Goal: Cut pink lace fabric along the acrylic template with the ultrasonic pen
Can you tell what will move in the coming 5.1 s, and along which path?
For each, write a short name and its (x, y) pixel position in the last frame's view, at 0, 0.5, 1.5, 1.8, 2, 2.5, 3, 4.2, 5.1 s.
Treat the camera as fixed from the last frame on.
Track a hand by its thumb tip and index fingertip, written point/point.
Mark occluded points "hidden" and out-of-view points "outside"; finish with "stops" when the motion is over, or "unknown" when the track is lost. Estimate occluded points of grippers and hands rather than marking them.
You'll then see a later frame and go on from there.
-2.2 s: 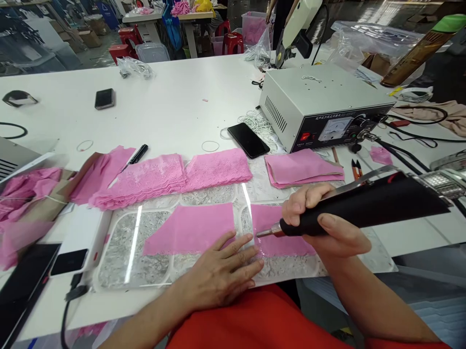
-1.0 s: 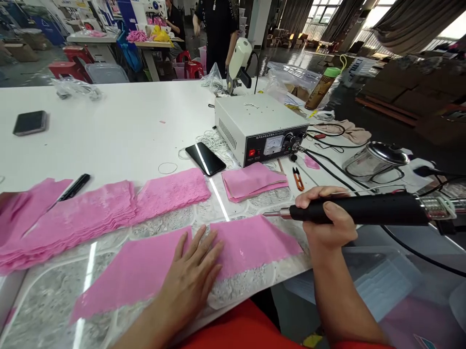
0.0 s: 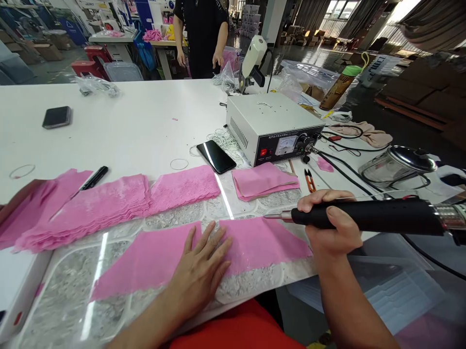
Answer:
black ultrasonic pen: (373, 215) (346, 214) (355, 210) (432, 236) (417, 232) (401, 228) (462, 251) outside (465, 258)
left hand: (222, 259)/(232, 241) (222, 259)/(232, 242) (220, 257)/(231, 239) (219, 255)/(232, 238) (219, 255)/(232, 238) (218, 255)/(233, 237) (218, 254)/(236, 236) (219, 255)/(235, 235) (297, 283)/(282, 275)
right hand: (327, 209)/(324, 203) (308, 209)/(308, 205) (313, 206)/(312, 199) (372, 225)/(370, 215) (363, 222)/(362, 214) (352, 217)/(351, 212) (397, 235)/(389, 226) (420, 248)/(410, 236) (435, 232)/(451, 239)

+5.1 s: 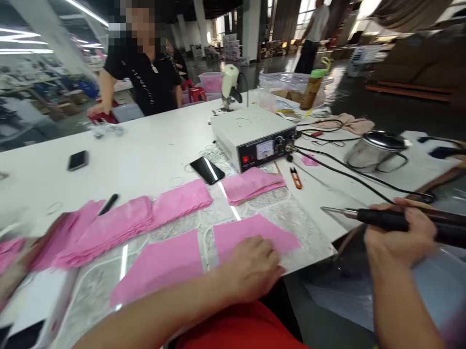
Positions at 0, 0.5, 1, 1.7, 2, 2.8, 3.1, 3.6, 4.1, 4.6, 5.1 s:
black ultrasonic pen: (422, 225) (329, 229) stops
layered pink lace panel: (251, 235) (245, 232) (173, 268) (184, 264) (180, 266) (147, 267) (93, 208) (110, 228) hidden hidden hidden
layered pink lace panel: (162, 264) (162, 264) hidden hidden hidden (142, 273) (90, 212) hidden hidden hidden hidden
sheer pink lace piece: hidden hidden hidden hidden hidden hidden hidden (167, 208) (175, 205) (177, 205) (176, 268)
left hand: (286, 273)/(273, 268) (283, 236)/(279, 235) (117, 280)/(123, 288) (128, 292)/(127, 298) (121, 295)/(122, 303) (86, 284)/(90, 289) (36, 235)/(45, 241) (126, 245)/(130, 239) (161, 219)/(161, 211) (149, 222)/(155, 224) (128, 285)/(130, 289)

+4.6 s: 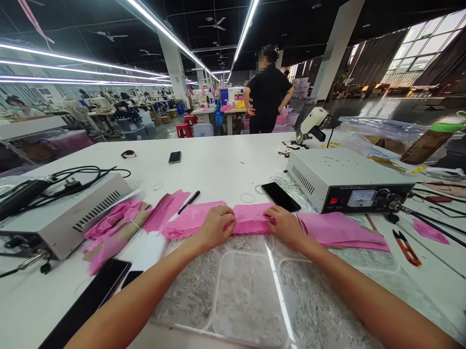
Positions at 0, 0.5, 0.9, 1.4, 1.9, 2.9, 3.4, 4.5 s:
sheer pink lace piece: (251, 216) (240, 279) (250, 272) stops
sheer pink lace piece: hidden hidden (251, 216) (254, 217) (262, 205) (351, 289) stops
plain pink fabric piece: hidden hidden hidden hidden hidden (336, 224) (330, 223) (346, 219)
plain pink fabric piece: (341, 230) (341, 230) (341, 230) (341, 230) (341, 230) (325, 221) (320, 220) (331, 216)
left hand: (232, 223)/(235, 226) (212, 271)/(211, 276) (234, 229)/(231, 228) (232, 220)/(234, 223) (273, 215)/(264, 218) (321, 234)/(317, 226) (318, 235)/(312, 229) (326, 219)/(322, 221)
right hand: (270, 220)/(263, 219) (260, 279)/(256, 279) (248, 233)/(246, 232) (239, 221)/(238, 225) (264, 197)/(266, 198) (350, 234)/(339, 232) (342, 232)/(332, 232) (342, 229)/(339, 226)

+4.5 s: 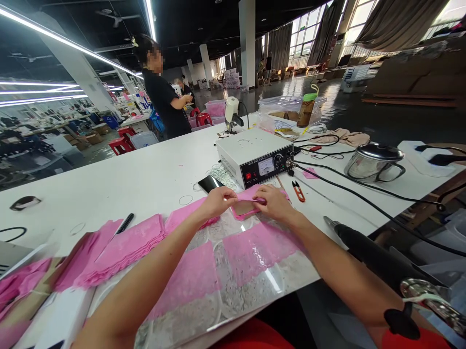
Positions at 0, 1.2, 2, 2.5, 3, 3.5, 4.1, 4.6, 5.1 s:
plain pink fabric piece: (248, 195) (255, 249) (253, 250) (253, 245) (248, 247) (258, 255) stops
plain pink fabric piece: (248, 194) (255, 247) (253, 248) (253, 242) (248, 245) (238, 252) (176, 293) (184, 286) (177, 286)
left hand: (238, 200)/(237, 203) (234, 274)/(235, 286) (231, 276)/(234, 288) (230, 267)/(234, 275) (226, 264)/(229, 271) (230, 271)/(227, 275) (173, 279)/(168, 289) (165, 297)/(166, 301) (151, 296)/(161, 282)
right hand: (256, 201)/(253, 200) (286, 252)/(275, 251) (286, 253)/(275, 252) (250, 264)/(247, 256) (277, 251)/(269, 250) (257, 222)/(247, 223) (191, 266)/(182, 269) (223, 254)/(223, 260) (215, 264)/(214, 271)

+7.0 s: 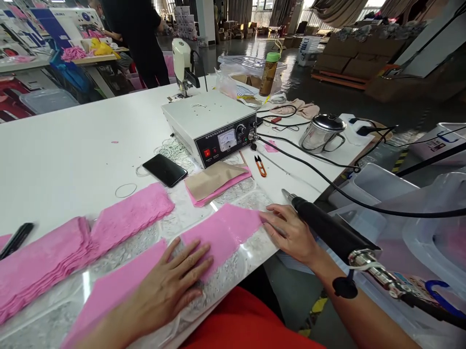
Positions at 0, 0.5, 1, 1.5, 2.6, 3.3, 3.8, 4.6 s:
black ultrasonic pen: (331, 229) (331, 229) (340, 228) (357, 213) (364, 211) (356, 223) (311, 255) (188, 341)
left hand: (201, 286)/(216, 258) (202, 292)/(216, 258) (233, 242)/(247, 229) (242, 240)/(254, 224) unknown
right hand: (268, 223)/(258, 216) (269, 224)/(262, 218) (305, 227)/(329, 212) (332, 208)/(349, 195) (334, 211)/(326, 209) (342, 221)/(336, 211) unknown

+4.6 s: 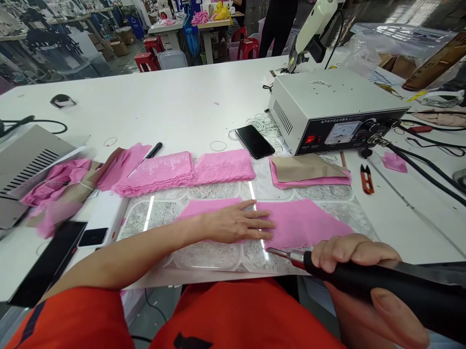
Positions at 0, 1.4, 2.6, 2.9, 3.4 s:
black ultrasonic pen: (400, 289) (344, 270) (334, 267) (328, 265) (311, 243)
left hand: (252, 234)/(270, 240) (213, 251)/(230, 242) (211, 250)/(229, 245) (210, 249)/(227, 244) (171, 238)/(192, 231)
right hand: (377, 288)/(360, 262) (317, 267)/(305, 247) (311, 263)/(301, 246) (306, 263)/(299, 250) (318, 247)/(307, 232)

